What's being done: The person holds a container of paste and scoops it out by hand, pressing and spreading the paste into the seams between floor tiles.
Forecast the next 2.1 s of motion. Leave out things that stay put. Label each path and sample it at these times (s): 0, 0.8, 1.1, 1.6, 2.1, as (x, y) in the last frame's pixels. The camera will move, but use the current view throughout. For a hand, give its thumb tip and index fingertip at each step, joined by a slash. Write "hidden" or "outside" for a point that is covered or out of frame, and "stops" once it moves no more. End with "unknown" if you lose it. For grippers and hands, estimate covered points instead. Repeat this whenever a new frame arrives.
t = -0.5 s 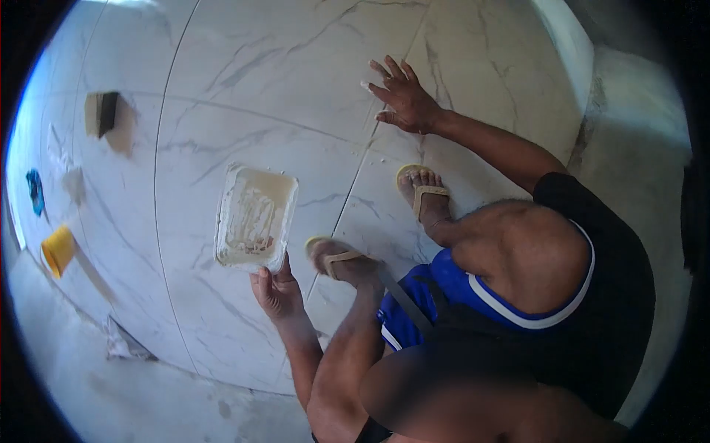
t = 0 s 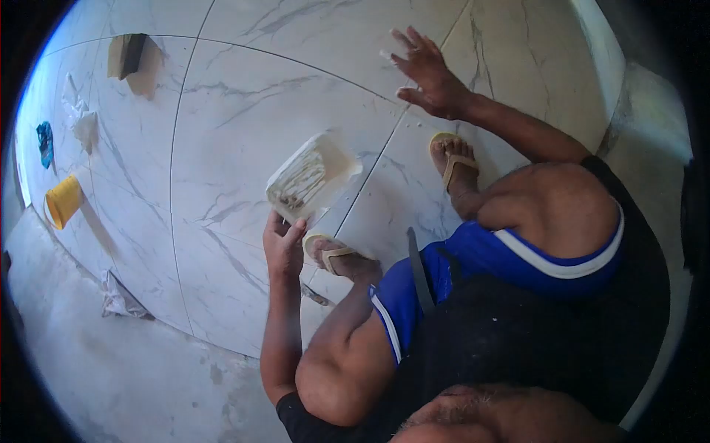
clear plastic container of white paste: (313, 178) (324, 172) (337, 172) (351, 168) (356, 165)
left hand: (300, 218)/(289, 196) (312, 213)/(301, 174) (323, 214)/(310, 175) (336, 204)/(325, 171) (344, 206)/(328, 170)
right hand: (396, 94)/(388, 55) (403, 224)/(416, 194) (429, 208)/(447, 180) stops

